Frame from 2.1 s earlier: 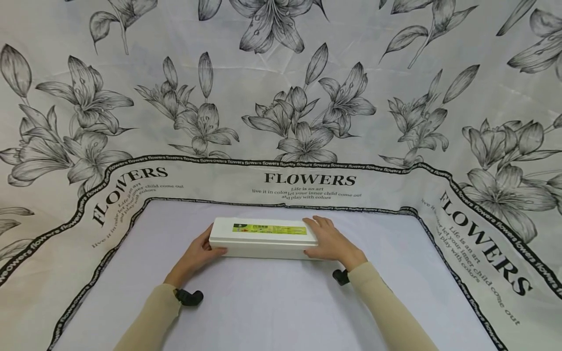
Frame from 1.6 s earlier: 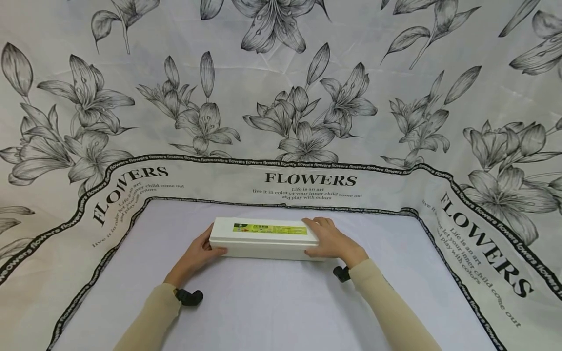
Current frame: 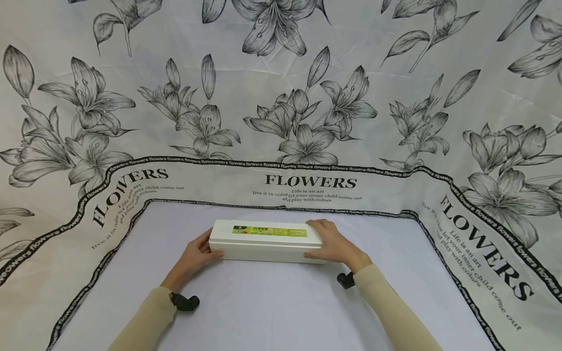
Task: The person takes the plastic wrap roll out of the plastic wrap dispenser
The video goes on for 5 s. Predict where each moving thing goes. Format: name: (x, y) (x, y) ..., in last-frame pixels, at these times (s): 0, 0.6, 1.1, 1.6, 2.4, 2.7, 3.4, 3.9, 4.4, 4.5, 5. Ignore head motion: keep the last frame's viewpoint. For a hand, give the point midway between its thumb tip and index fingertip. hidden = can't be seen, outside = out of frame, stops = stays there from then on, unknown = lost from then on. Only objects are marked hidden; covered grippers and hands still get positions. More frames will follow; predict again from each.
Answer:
white dispenser lid with yellow-green label: (270, 232) (271, 230) (272, 227) (278, 221) (298, 223) (304, 223) (326, 230) (345, 236) (358, 243) (362, 244) (370, 247)
right hand: (313, 237) (313, 236) (313, 233) (320, 230) (338, 234) (343, 236) (367, 244) (385, 254) (394, 268) (396, 269) (406, 274)

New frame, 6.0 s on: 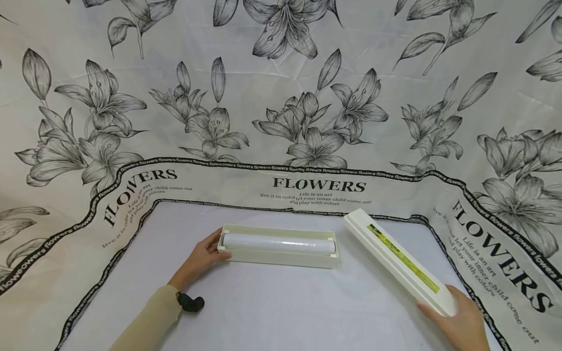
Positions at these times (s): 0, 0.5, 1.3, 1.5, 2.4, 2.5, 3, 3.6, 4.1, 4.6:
white dispenser lid with yellow-green label: (400, 261) (408, 268) (415, 266) stops
right hand: (439, 293) (447, 300) (456, 292) (457, 292) (460, 286) (459, 286) (456, 292) (452, 282) (410, 266) (370, 249)

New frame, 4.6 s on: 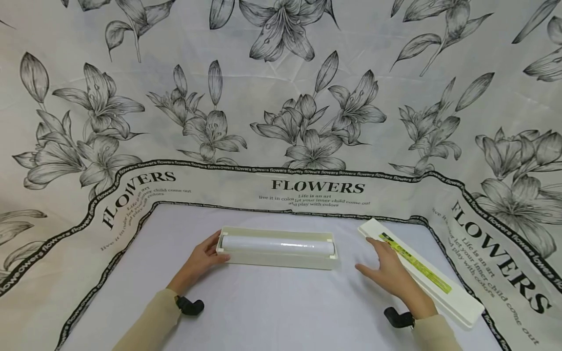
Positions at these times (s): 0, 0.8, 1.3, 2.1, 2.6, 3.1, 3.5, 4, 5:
right hand: (369, 250) (335, 239) (328, 243) (326, 246) (325, 247) (325, 244) (325, 242) (324, 247) (321, 243)

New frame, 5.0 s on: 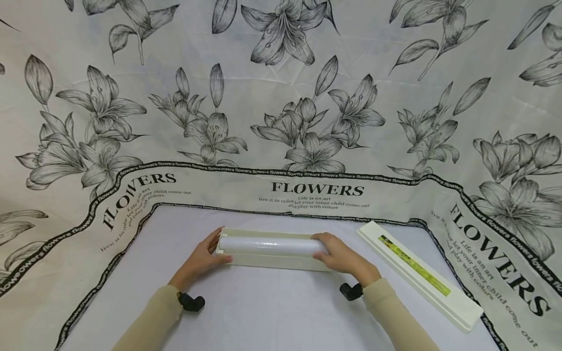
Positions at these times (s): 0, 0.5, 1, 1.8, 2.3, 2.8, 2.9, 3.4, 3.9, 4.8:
plastic wrap roll: (275, 247) (275, 248) (275, 248) (284, 243) (297, 242) (315, 241) (320, 240) (337, 243) (353, 248) (377, 264)
right hand: (321, 245) (319, 250) (318, 249) (329, 247) (341, 249) (359, 253) (363, 255) (377, 262) (391, 269) (416, 286)

